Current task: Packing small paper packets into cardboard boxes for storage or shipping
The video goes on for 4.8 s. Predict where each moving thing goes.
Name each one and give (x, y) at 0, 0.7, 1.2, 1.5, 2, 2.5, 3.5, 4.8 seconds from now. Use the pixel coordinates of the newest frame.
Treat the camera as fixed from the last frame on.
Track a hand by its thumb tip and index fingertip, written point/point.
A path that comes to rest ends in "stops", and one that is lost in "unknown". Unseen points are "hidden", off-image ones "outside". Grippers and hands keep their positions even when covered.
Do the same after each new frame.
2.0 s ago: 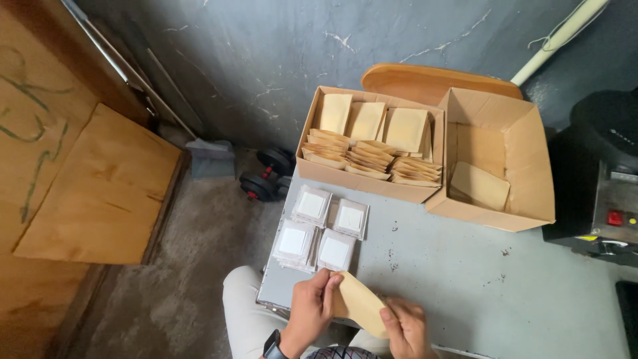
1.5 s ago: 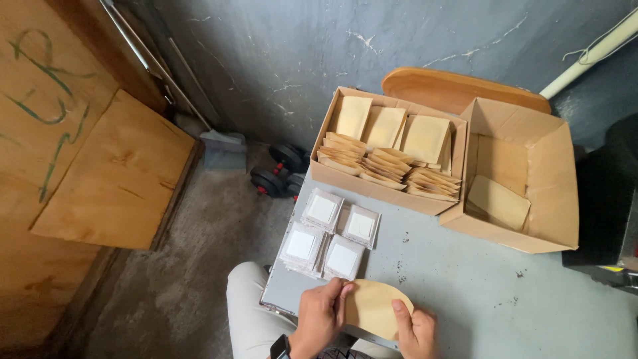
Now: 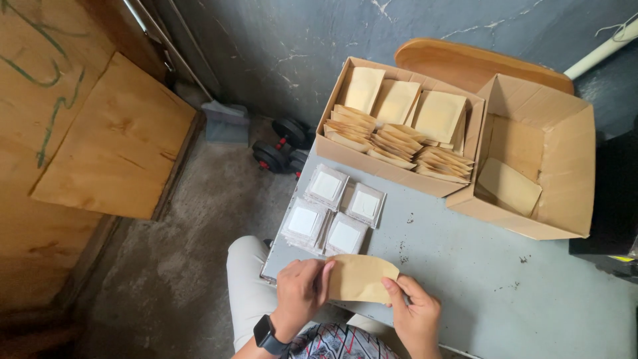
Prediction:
brown paper pouch: (361, 278) (336, 283) (339, 294) (339, 293) (355, 294) (354, 285) (324, 290) (267, 289)
left hand: (330, 265)/(321, 279) (365, 299)/(347, 304) (361, 308)/(350, 308) (364, 310)/(357, 310) (362, 312)/(355, 315) (368, 314)/(364, 320) (328, 281)/(315, 233) (261, 270)/(252, 244)
right hand: (388, 282)/(389, 289) (355, 320)/(347, 310) (363, 321)/(352, 305) (371, 320)/(358, 302) (380, 308)/(382, 315) (373, 326)/(375, 310) (339, 330)/(345, 330) (341, 256)/(355, 221)

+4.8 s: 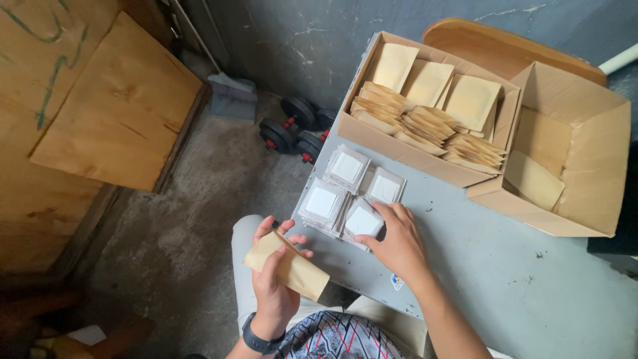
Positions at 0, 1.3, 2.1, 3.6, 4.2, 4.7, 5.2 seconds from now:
brown paper pouch: (287, 266) (341, 222) (359, 230) (372, 241) (393, 241) (360, 244) (349, 245)
white filter sachet: (363, 222) (396, 256) (400, 256) (406, 261) (460, 269) (400, 310) (391, 296)
left hand: (282, 246)/(272, 219) (334, 210)/(324, 169) (353, 224)/(344, 177) (376, 239)/(361, 197) (388, 247)/(351, 189) (352, 221)/(357, 199) (339, 230)/(340, 200)
right hand: (357, 238)/(374, 203) (391, 264)/(407, 228) (386, 264)/(394, 244) (403, 254)/(393, 248) (442, 262)/(451, 258) (404, 302)/(392, 292) (402, 299)/(393, 292)

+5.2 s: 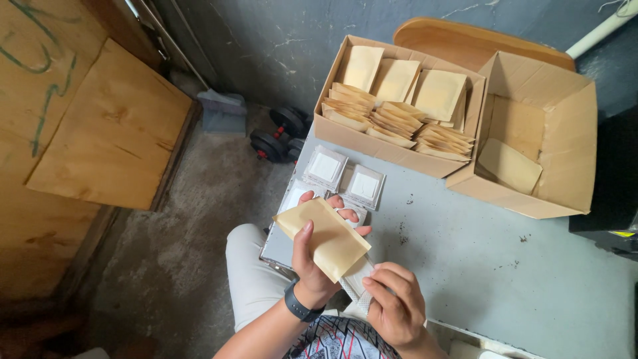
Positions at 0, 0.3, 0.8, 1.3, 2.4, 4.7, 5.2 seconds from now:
brown paper pouch: (323, 237) (326, 235) (327, 245) (323, 244) (349, 255) (380, 257) (351, 250)
white filter sachet: (358, 280) (361, 279) (352, 293) (346, 291) hidden hidden hidden
left hand: (311, 224)/(313, 196) (306, 225)/(308, 183) (316, 229)/(312, 202) (311, 228)/(309, 203) (344, 240)/(336, 218) (368, 249)/(379, 261) (339, 238)/(352, 235)
right hand: (376, 285)/(367, 280) (383, 282)/(371, 277) (373, 279)/(360, 277) (358, 283)/(357, 276) (352, 271)/(365, 246) (374, 246)/(402, 256) unknown

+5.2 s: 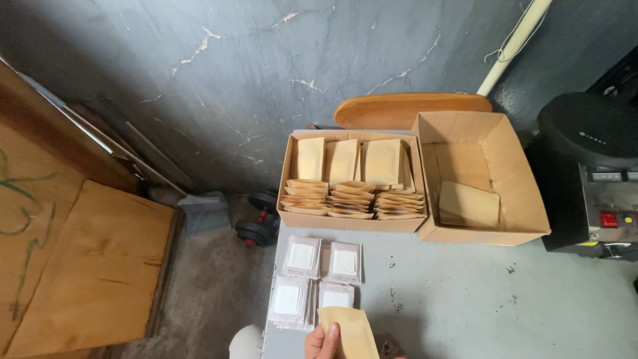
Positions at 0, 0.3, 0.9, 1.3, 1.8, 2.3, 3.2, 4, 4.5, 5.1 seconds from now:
brown paper pouch: (351, 335) (366, 335) (405, 279) (393, 161) (383, 159) stops
brown paper pouch: (470, 205) (470, 205) (470, 205) (470, 205) (470, 205) (470, 205) (464, 206) (495, 171) (382, 331) (368, 346)
left hand: (335, 326)/(347, 318) (371, 349)/(359, 330) outside outside outside outside (381, 358)/outside (381, 357)/outside (381, 348)/(375, 329) (345, 347)/(330, 347)

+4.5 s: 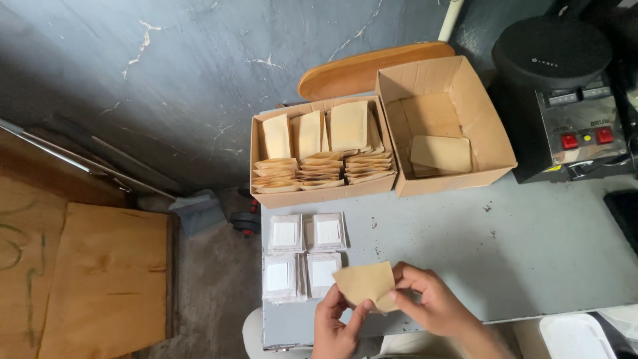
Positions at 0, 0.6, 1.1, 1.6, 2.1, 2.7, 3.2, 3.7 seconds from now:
brown paper pouch: (367, 286) (355, 303) (334, 329) (333, 342) (328, 352) (348, 328) (353, 306) (347, 290)
left hand: (369, 301)/(363, 285) (331, 306)/(318, 309) (350, 346)/(346, 345) (348, 352)/(345, 358) outside (370, 345)/(373, 344) (371, 318)/(375, 314) (326, 298)/(329, 267)
right hand: (391, 294)/(380, 287) (381, 308)/(360, 289) (370, 340)/(345, 320) (363, 358)/(346, 329) outside/(342, 341) (386, 349)/(385, 346) (378, 319)/(383, 315) (393, 302)/(385, 308)

